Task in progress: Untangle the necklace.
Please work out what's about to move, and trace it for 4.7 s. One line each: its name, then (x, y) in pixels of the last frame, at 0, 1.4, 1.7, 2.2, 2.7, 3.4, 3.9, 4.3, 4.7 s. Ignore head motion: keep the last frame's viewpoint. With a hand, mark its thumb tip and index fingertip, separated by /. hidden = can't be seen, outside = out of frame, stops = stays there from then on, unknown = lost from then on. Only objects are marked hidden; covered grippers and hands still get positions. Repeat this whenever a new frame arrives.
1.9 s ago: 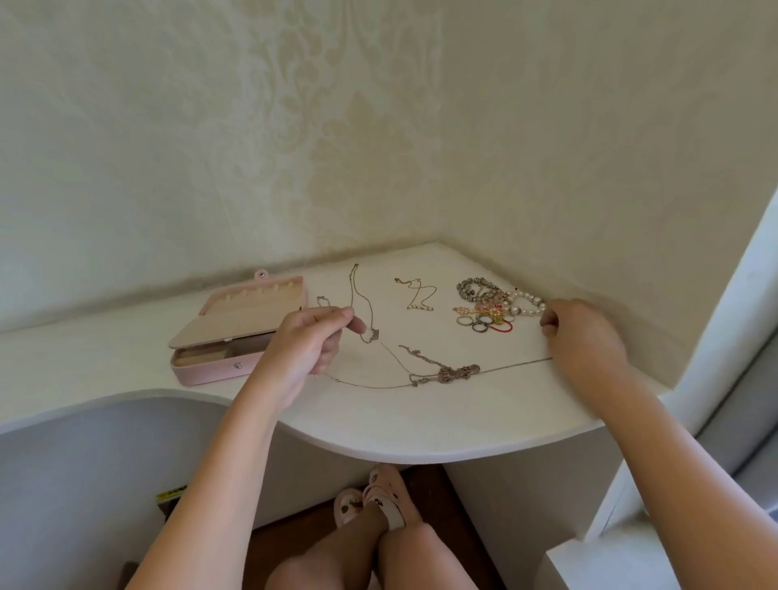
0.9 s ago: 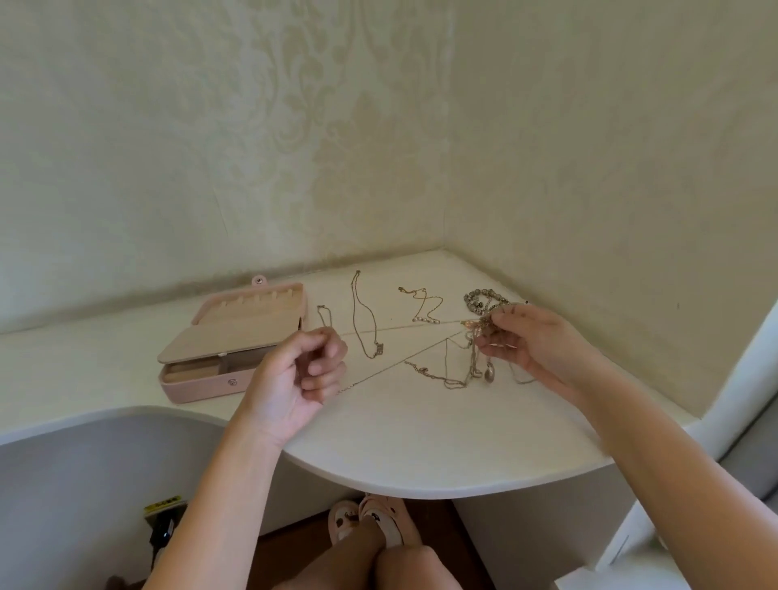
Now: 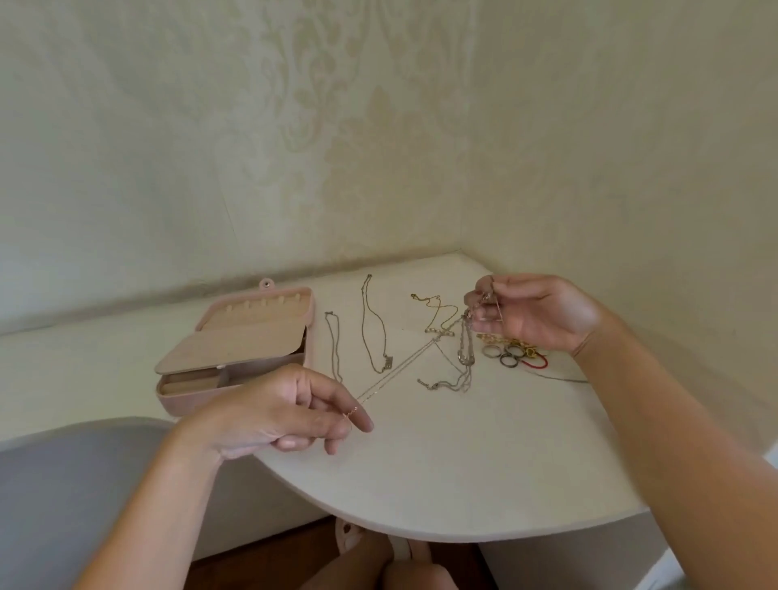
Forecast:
tangled bunch of chain necklaces: (464, 341) (470, 405) (463, 393) (486, 411) (486, 419) (486, 417) (487, 400) (481, 384) (459, 372)
left hand: (354, 431)/(370, 427) (461, 436)/(472, 380) (474, 466)/(465, 386) (480, 487)/(494, 419) (484, 508)/(501, 435) (482, 510)/(500, 436) (482, 510)/(496, 431) (480, 504)/(480, 411) (455, 347)/(460, 332)
right hand: (493, 296)/(483, 297) (469, 378)/(477, 369) (480, 359)/(484, 351) (557, 380)/(553, 380) (455, 401)/(452, 395) (454, 381)/(458, 383) (511, 306)/(512, 312) (504, 274)/(507, 280) (444, 253)/(449, 260)

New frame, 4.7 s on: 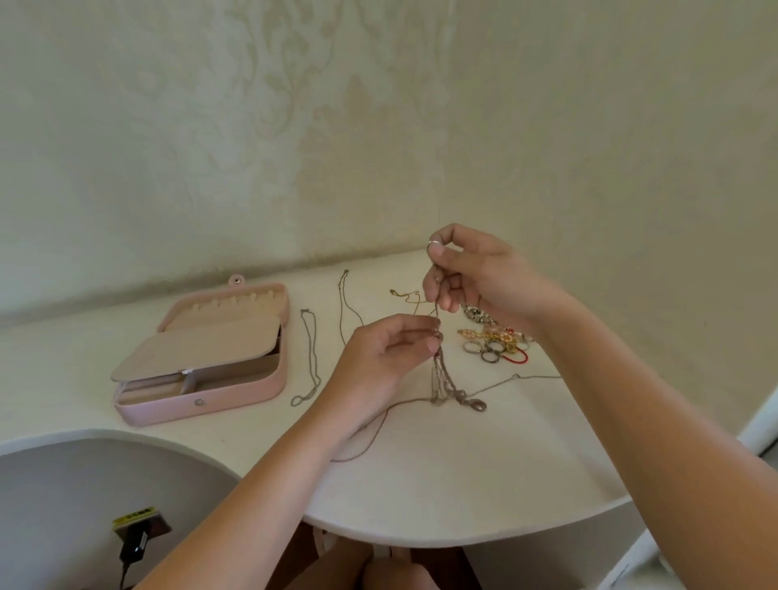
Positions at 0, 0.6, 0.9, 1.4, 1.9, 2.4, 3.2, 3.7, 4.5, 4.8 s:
tangled bunch of chain necklaces: (442, 371) (431, 384) (421, 376) (416, 368) (415, 367) (408, 365) (405, 354) (398, 349) (407, 314) (402, 324)
left hand: (438, 345)/(443, 329) (427, 362)/(431, 346) (415, 344)/(417, 331) (411, 333)/(408, 320) (407, 331)/(406, 325) (394, 337)/(406, 339) (402, 314)/(409, 327) (370, 309)/(382, 324) (370, 305)/(368, 307) (367, 302)/(379, 301)
right hand: (426, 248)/(432, 256) (428, 289)/(432, 293) (427, 320)/(432, 317) (411, 342)/(408, 338) (407, 340)/(400, 328) (407, 333)/(395, 332) (409, 318)/(404, 314) (447, 293)/(438, 300) (445, 237)/(461, 286) (431, 263)/(444, 290)

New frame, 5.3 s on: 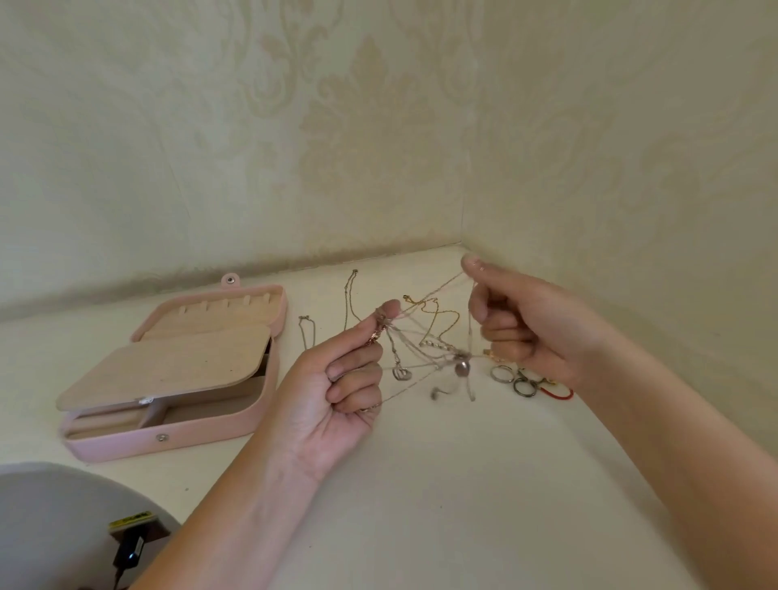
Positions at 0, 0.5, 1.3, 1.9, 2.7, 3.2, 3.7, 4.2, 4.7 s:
tangled bunch of chain necklaces: (425, 350) (437, 347) (418, 381) (412, 380) (428, 367) (433, 354) (446, 351) (479, 347) (476, 322)
left hand: (391, 330)/(402, 306) (382, 343)/(397, 332) (418, 351)/(442, 310) (410, 341)/(417, 344) (386, 338)/(387, 337) (391, 322)/(392, 341) (380, 302)/(383, 327) (388, 321)/(360, 362) (355, 305)/(339, 335)
right hand: (464, 260)/(485, 311) (487, 271)/(486, 289) (410, 345)/(407, 350) (408, 348)/(414, 340) (442, 305)/(452, 299) (451, 301)/(452, 295) (466, 284)/(442, 280) (488, 285)/(480, 284) (537, 252)/(547, 251)

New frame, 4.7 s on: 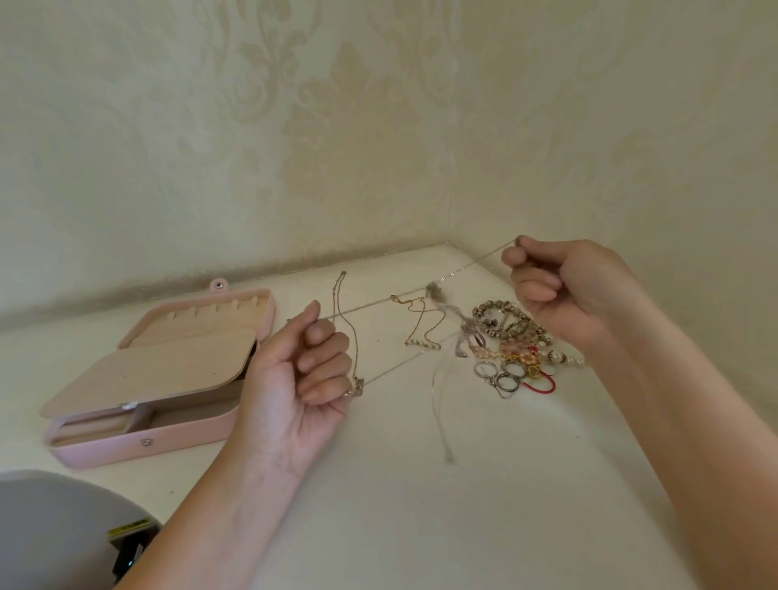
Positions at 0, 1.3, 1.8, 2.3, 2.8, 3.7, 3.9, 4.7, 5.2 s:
tangled bunch of chain necklaces: (452, 319) (466, 485) (486, 492) (476, 485) (453, 481) (442, 487) (435, 492) (441, 502) (462, 508)
left hand: (328, 305)/(316, 335) (439, 454)/(452, 449) (451, 441)/(444, 447) (445, 449)/(449, 441) (431, 416)/(426, 426) (452, 431)/(446, 415) (444, 434)/(432, 413) (434, 437)/(436, 448) (459, 461)/(447, 468)
right hand: (515, 248)/(523, 247) (447, 465)/(451, 461) (452, 466)/(464, 459) (460, 459)/(443, 462) (436, 398)/(442, 397) (455, 376)/(440, 406) (441, 385)/(431, 402) (423, 459)/(425, 435) (466, 459)/(455, 466)

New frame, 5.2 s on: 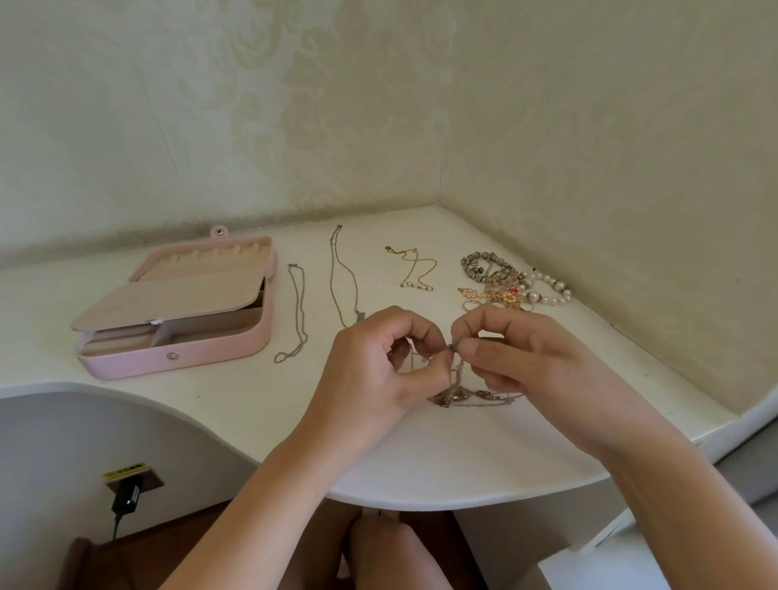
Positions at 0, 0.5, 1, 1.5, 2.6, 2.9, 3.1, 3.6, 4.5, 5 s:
tangled bunch of chain necklaces: (456, 389) (461, 373) (488, 363) (466, 363) (469, 369) (445, 369) (410, 367) (404, 375) (459, 377) (500, 353)
left hand: (453, 360)/(444, 360) (417, 329)/(418, 329) (404, 314)/(399, 315) (393, 301)/(396, 308) (383, 279)/(375, 317) (384, 282)/(376, 322) (392, 287)/(403, 318) (382, 283)/(387, 294) (365, 298)/(366, 304) (512, 357)/(521, 362)
right hand: (461, 348)/(451, 358) (479, 319)/(475, 318) (478, 320)/(481, 304) (464, 347)/(408, 293) (470, 154)/(466, 176) (515, 51)/(516, 85) outside/(508, 22) (521, 19)/(526, 41) (679, 122)/(675, 143) outside

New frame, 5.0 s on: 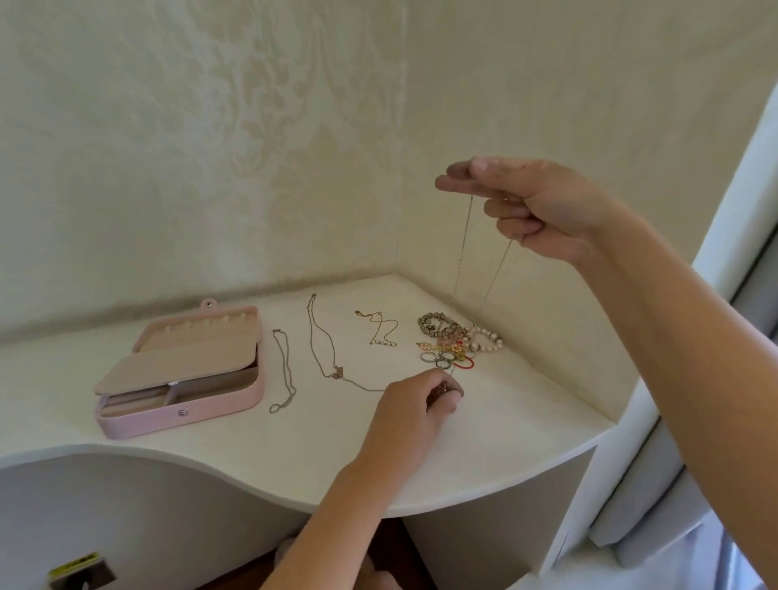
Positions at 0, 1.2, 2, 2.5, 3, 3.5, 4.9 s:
tangled bunch of chain necklaces: (445, 386) (374, 377) (329, 346) (348, 361) (336, 365) (383, 399) (352, 355)
left hand: (457, 391)/(464, 395) (379, 342)/(379, 360) (301, 310)/(314, 331) (339, 315)/(334, 348) (317, 314)/(315, 329) (370, 366)/(365, 377) (340, 295)/(365, 316)
right hand: (469, 168)/(454, 179) (439, 183)/(429, 198) (470, 230)/(459, 238) (476, 272)/(466, 283) (485, 303)/(472, 312) (519, 298)/(512, 305) (465, 309)/(449, 318)

